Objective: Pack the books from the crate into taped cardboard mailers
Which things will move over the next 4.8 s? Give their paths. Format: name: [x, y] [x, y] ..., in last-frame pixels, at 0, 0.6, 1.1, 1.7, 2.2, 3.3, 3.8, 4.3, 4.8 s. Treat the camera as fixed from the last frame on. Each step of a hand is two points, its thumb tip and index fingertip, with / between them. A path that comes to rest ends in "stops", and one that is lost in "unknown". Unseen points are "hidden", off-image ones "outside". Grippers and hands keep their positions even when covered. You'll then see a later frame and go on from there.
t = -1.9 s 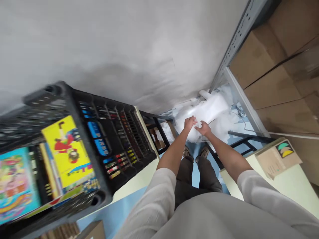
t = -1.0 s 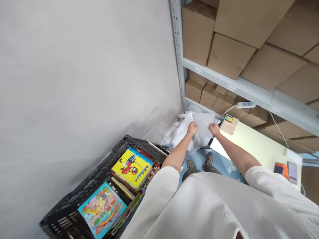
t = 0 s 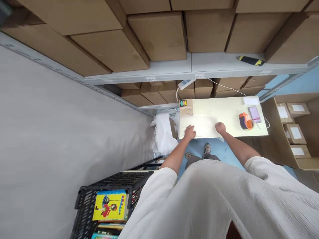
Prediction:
translucent white foam sheet: [204, 126] [206, 126] [203, 127] [199, 126] [194, 128] [195, 128] [201, 128] [205, 129] [211, 129]
small brown book with colorful corner: [186, 108] [186, 108] [186, 108] [186, 108] [185, 109] [187, 107] [204, 124] stops
left hand: [194, 132]/[194, 127] [198, 135]/[198, 131] [195, 135]/[193, 129] [191, 132]/[192, 128] [188, 135]/[192, 130] [187, 137]/[191, 128] [192, 131]/[193, 125] [202, 135]/[201, 127] [209, 136]/[211, 128]
right hand: [217, 125]/[216, 126] [218, 126]/[217, 122] [215, 131]/[214, 126] [210, 126]/[210, 123] [192, 115]/[194, 113] [193, 111]/[194, 109] [209, 129]/[210, 128] [209, 133]/[210, 131] [220, 129]/[224, 127]

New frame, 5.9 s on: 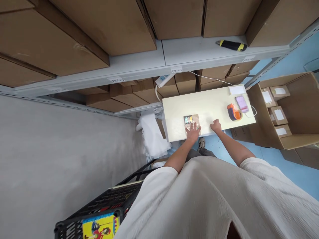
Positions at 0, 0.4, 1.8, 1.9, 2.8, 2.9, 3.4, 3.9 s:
translucent white foam sheet: [201, 125] [194, 125] [192, 126] [192, 125] [197, 113] [197, 113] [187, 118] [185, 119]
small brown book with colorful corner: [192, 123] [191, 125] [192, 125] [192, 124] [197, 112] [197, 112] [188, 117] [186, 119]
left hand: [198, 135]/[201, 127] [191, 130]/[192, 122] [191, 134]/[193, 127] [191, 132]/[193, 126] [204, 119]/[199, 116] [204, 119]/[198, 116] [184, 120]/[184, 119] [180, 123]/[178, 119]
right hand: [211, 126]/[213, 123] [196, 126]/[197, 122] stops

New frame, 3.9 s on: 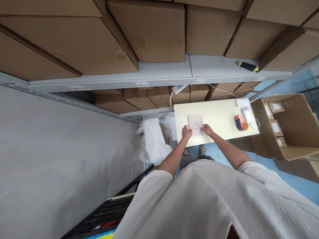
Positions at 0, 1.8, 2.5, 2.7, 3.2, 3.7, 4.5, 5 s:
translucent white foam sheet: [195, 125] [197, 121] [193, 123] [189, 120] [182, 115] [182, 115] [187, 113] [187, 113]
small brown book with colorful corner: [196, 125] [197, 120] [193, 123] [189, 120] [182, 115] [182, 115] [187, 114] [187, 114]
left hand: [190, 130]/[188, 125] [192, 124]/[188, 121] [190, 130]/[187, 125] [186, 127]/[184, 122] [183, 127]/[182, 120] [185, 129]/[184, 122] [185, 148]/[179, 141] [183, 215]/[172, 213]

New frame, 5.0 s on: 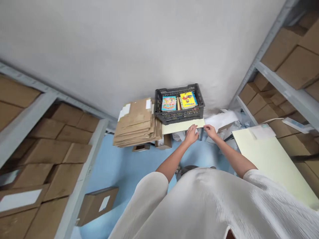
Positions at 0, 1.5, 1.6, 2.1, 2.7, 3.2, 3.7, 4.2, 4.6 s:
cardboard mailer box with three white labels: hidden hidden hidden hidden hidden [138, 131] [146, 109] [161, 109] [189, 119]
flattened cardboard mailer with edge labels: [137, 113] [138, 116] [138, 116] [132, 119] [130, 120] [124, 119] [122, 121] [117, 121] [123, 120]
left hand: [196, 133]/[198, 126] [122, 129]/[123, 126] [121, 130]/[122, 126] [118, 133]/[117, 129] [122, 133]/[120, 132] [117, 134]/[115, 131] [117, 135]/[117, 132] [141, 127]/[142, 121] [176, 121]/[178, 115]
right hand: [204, 128]/[203, 127] [146, 127]/[147, 125] [146, 126]/[147, 124] [146, 128]/[148, 123] [144, 130]/[147, 128] [144, 126]/[147, 120] [155, 116]/[160, 111] [174, 117]/[178, 112] [207, 127]/[208, 121]

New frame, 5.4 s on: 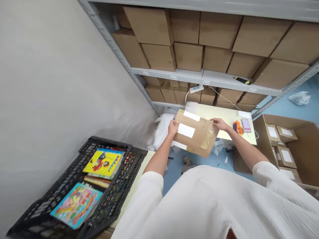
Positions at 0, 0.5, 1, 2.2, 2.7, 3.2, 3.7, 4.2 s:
cardboard mailer box with three white labels: [194, 133] [198, 123] [208, 117] [211, 118] [210, 105] [213, 104] stops
left hand: [177, 122]/[177, 121] [186, 114]/[186, 114] [196, 113]/[194, 110] [199, 111]/[197, 110] [196, 99]/[196, 101] [203, 99]/[202, 98] [203, 100]/[204, 104] [204, 97]/[201, 96]
right hand: [213, 125]/[209, 122] [217, 123]/[218, 123] [221, 116]/[222, 116] [226, 114]/[227, 114] [226, 101]/[227, 100] [225, 101]/[223, 98] [222, 103]/[224, 99] [221, 106]/[223, 100]

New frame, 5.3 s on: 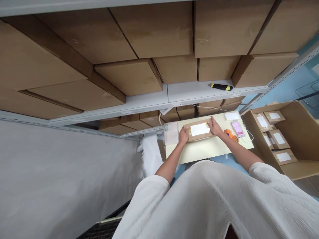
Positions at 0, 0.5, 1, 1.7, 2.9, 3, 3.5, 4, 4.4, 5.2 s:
orange and blue tape dispenser: [231, 136] [231, 136] [234, 140] [228, 137] [207, 122] [209, 122] [208, 122] [205, 124] stops
left hand: [188, 126]/[188, 128] [192, 127]/[187, 123] [202, 137]/[202, 130] [201, 138]/[201, 130] [194, 137]/[196, 132] [194, 135]/[196, 131] [203, 122]/[197, 122] unknown
right hand: [208, 122]/[210, 116] [207, 124]/[211, 118] [222, 131]/[223, 129] [229, 141]/[229, 140] [212, 129]/[212, 123] [213, 129]/[213, 123] [214, 129]/[214, 124] [212, 131]/[210, 125] stops

